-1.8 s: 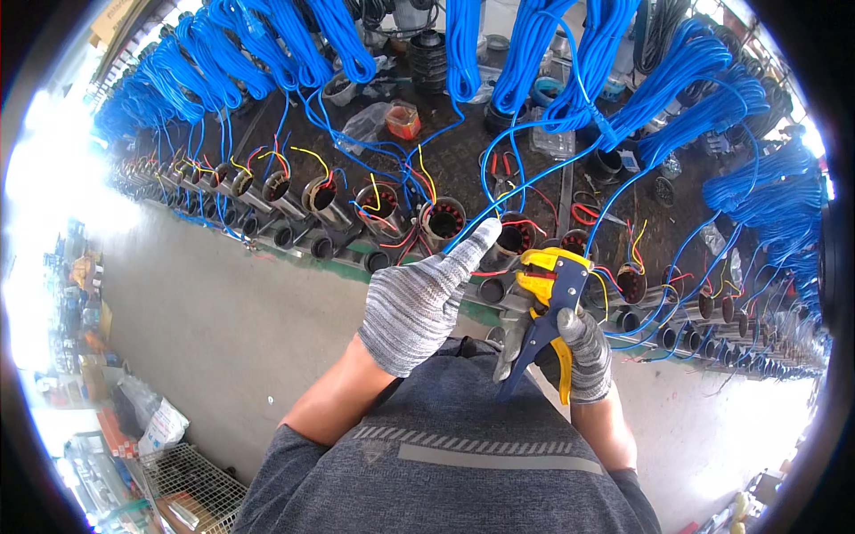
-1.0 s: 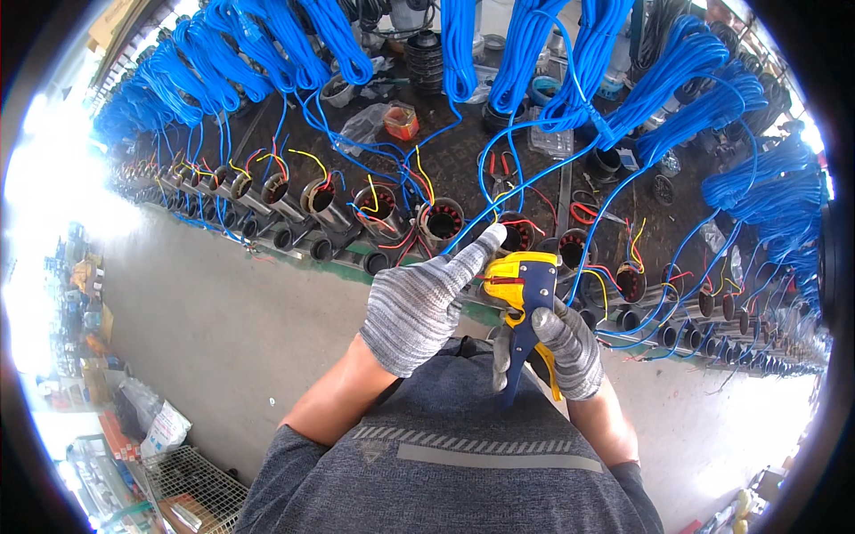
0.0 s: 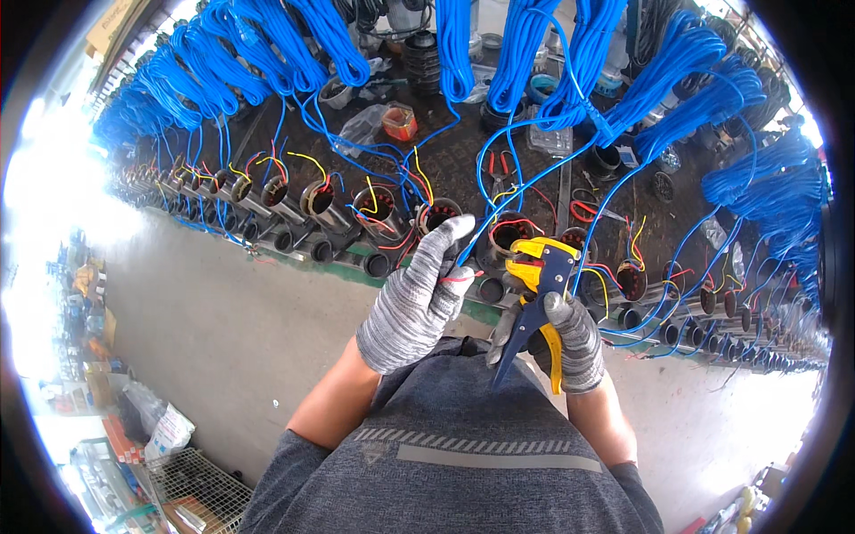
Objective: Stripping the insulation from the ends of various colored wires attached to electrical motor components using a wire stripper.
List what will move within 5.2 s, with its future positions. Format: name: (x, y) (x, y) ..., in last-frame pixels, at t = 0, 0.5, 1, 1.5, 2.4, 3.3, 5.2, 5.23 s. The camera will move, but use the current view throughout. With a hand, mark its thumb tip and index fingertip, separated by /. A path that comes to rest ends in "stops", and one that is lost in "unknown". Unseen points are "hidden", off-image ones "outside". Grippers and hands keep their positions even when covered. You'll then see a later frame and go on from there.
yellow and navy wire stripper: (548, 288) (534, 292) (568, 284) (604, 336) (525, 244) (407, 347) (518, 274) (516, 275)
coiled blue cable: (586, 61) (586, 61) (586, 61) (584, 52) (566, 76) (615, 66) (581, 61) (579, 62)
left hand: (463, 273)/(462, 227) (465, 292)/(463, 281) (465, 328)/(488, 315) (484, 205)/(497, 210) (444, 182)/(486, 171) (445, 230)/(461, 276) (444, 266)/(441, 255) (445, 268)/(441, 256)
right hand: (557, 300)/(512, 280) (543, 300)/(496, 290) (557, 319)/(522, 283) (597, 363)/(580, 335) (531, 250)/(502, 229) (433, 361)/(423, 343) (526, 301)/(484, 271) (525, 303)/(483, 273)

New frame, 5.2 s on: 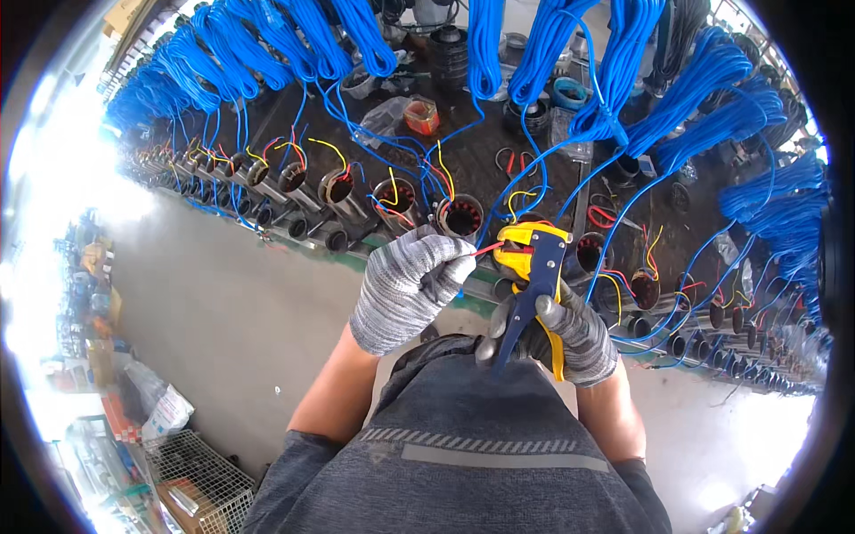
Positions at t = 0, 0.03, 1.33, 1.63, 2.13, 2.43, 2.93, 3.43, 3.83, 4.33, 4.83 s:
yellow and navy wire stripper: (541, 275) (539, 276) (543, 294) (538, 298) (571, 284) (577, 286) (575, 272) (549, 286) (540, 295) (553, 289) (540, 303)
left hand: (468, 263)/(465, 251) (468, 264)/(466, 253) (476, 278)/(469, 269) (478, 284)/(472, 275) (479, 277)/(474, 269) (484, 279)/(484, 269) (488, 298)/(485, 284) (468, 271)/(448, 272) (475, 276)/(454, 278) (476, 277)/(456, 275) (481, 283)/(464, 281)
right hand: (550, 303)/(506, 270) (549, 305)/(505, 271) (558, 312)/(506, 289) (553, 317)/(501, 299) (587, 302)/(532, 274) (568, 332)/(535, 257) (560, 302)/(536, 251) (540, 313)/(515, 283) (537, 322)/(506, 294) (556, 312)/(515, 279) (549, 322)/(499, 302)

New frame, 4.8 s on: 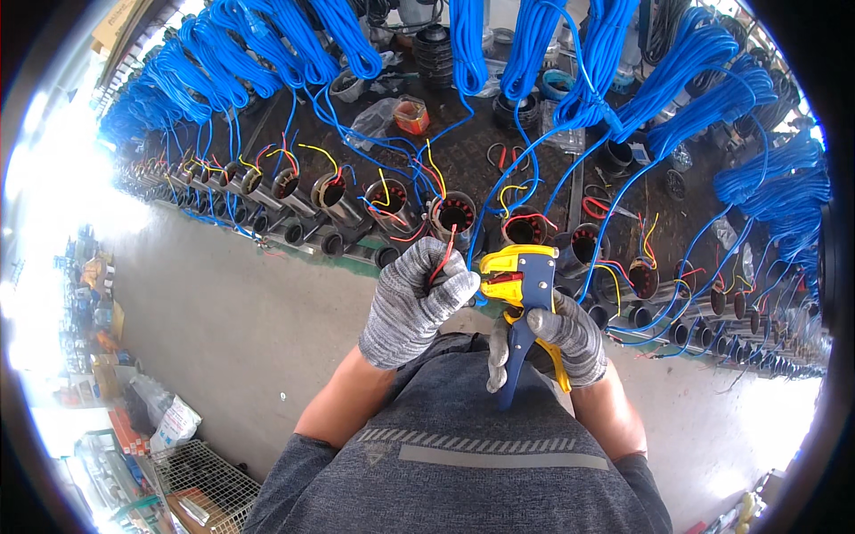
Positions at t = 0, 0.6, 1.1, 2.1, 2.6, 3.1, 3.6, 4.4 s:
yellow and navy wire stripper: (532, 296) (564, 281) (529, 289) (659, 333) (483, 291) (382, 311) (443, 266) (466, 252)
coiled blue cable: (529, 48) (529, 48) (529, 48) (528, 43) (489, 40) (477, 39) (483, 31) (503, 45)
left hand: (472, 279)/(454, 278) (469, 275)/(456, 272) (439, 282)/(471, 281) (422, 94)/(435, 95) (330, 171)/(339, 148) (367, 249)/(390, 244) (368, 226)/(373, 229) (409, 253)/(392, 238)
right hand: (540, 316)/(491, 298) (581, 298)/(518, 269) (525, 315)/(503, 281) (654, 353)/(625, 315) (484, 307)/(456, 266) (377, 339)/(366, 308) (429, 285)/(416, 251) (477, 269)/(436, 261)

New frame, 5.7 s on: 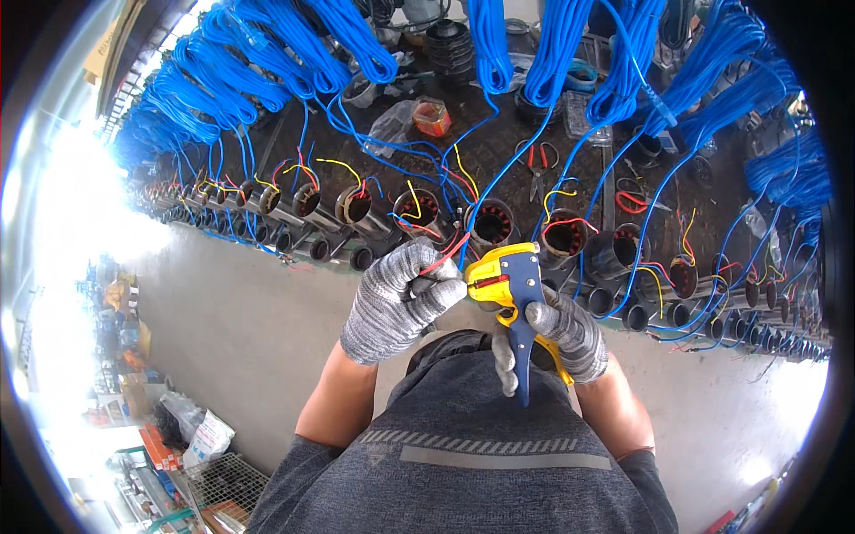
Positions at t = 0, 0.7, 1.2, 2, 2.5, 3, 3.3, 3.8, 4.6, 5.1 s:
yellow and navy wire stripper: (518, 294) (557, 287) (546, 296) (563, 283) (572, 284) (582, 302) (565, 310) (566, 304) (567, 290) (552, 322)
coiled blue cable: (554, 49) (562, 50) (558, 50) (560, 49) (562, 47) (566, 58) (563, 65) (564, 64) (564, 45) (544, 36)
left hand: (457, 288)/(448, 281) (479, 291)/(475, 274) (485, 303)/(479, 281) (488, 308)/(485, 287) (495, 314)/(493, 300) (509, 311)/(512, 295) (508, 321)/(506, 301) (508, 320)/(502, 301) (529, 422)/(565, 377) (452, 171)/(454, 174)
right hand: (542, 306)/(488, 298) (577, 303)/(513, 284) (564, 311)/(509, 291) (580, 293)/(528, 276) (582, 308)/(538, 271) (592, 334)/(549, 296) (568, 341)/(542, 304) (580, 327)/(535, 294) (562, 328)/(544, 271) (547, 336)/(546, 307)

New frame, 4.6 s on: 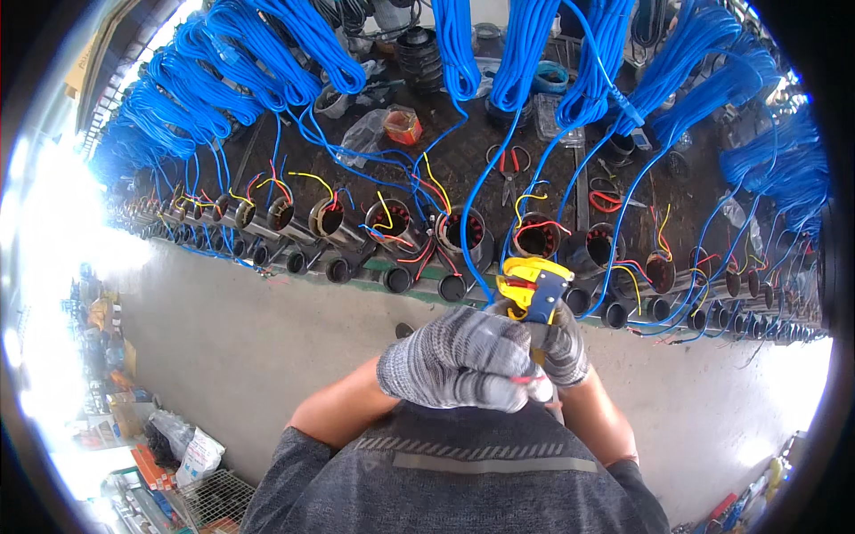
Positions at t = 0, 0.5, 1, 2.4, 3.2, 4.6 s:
yellow and navy wire stripper: (538, 294) (529, 324) (541, 364) (342, 347) (394, 322) (368, 296)
coiled blue cable: (521, 52) (502, 23) stops
coiled blue cable: (456, 47) (461, 51) (484, 58) (377, 44) (393, 20) (307, 63)
left hand: (504, 427)/(537, 382) (423, 179)/(426, 182) (429, 156)/(437, 144) (327, 217)/(350, 214) (272, 173)/(285, 155) (330, 290)/(316, 286)
right hand: (535, 332)/(516, 275) (524, 339)/(522, 310) (531, 365)/(542, 351) (358, 362)/(335, 339) (401, 331)/(386, 310) (360, 305)/(360, 277)

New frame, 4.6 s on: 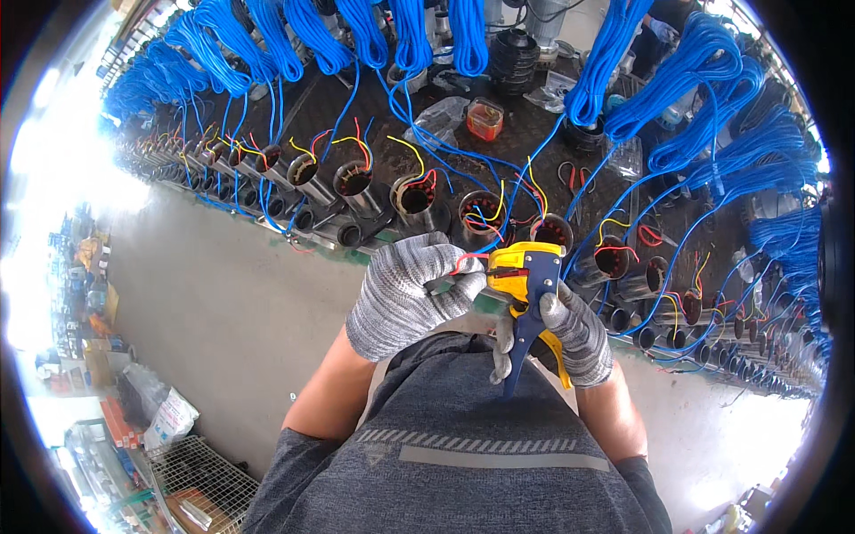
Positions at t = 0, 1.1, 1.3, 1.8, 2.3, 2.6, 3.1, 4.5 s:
yellow and navy wire stripper: (534, 291) (539, 291) (539, 291) (582, 281) (549, 289) (542, 288) (566, 289) (544, 289)
left hand: (474, 276)/(465, 270) (479, 280)/(472, 266) (483, 282)/(476, 268) (482, 268)/(486, 251) (487, 284)/(487, 264) (483, 284)/(487, 265) (487, 282)/(489, 265) (480, 291)/(484, 275)
right hand: (554, 300)/(504, 269) (559, 296)/(503, 276) (556, 298)/(504, 279) (602, 287)/(544, 255) (562, 308)/(512, 270) (547, 303)/(511, 271) (571, 315)/(528, 269) (541, 318)/(519, 285)

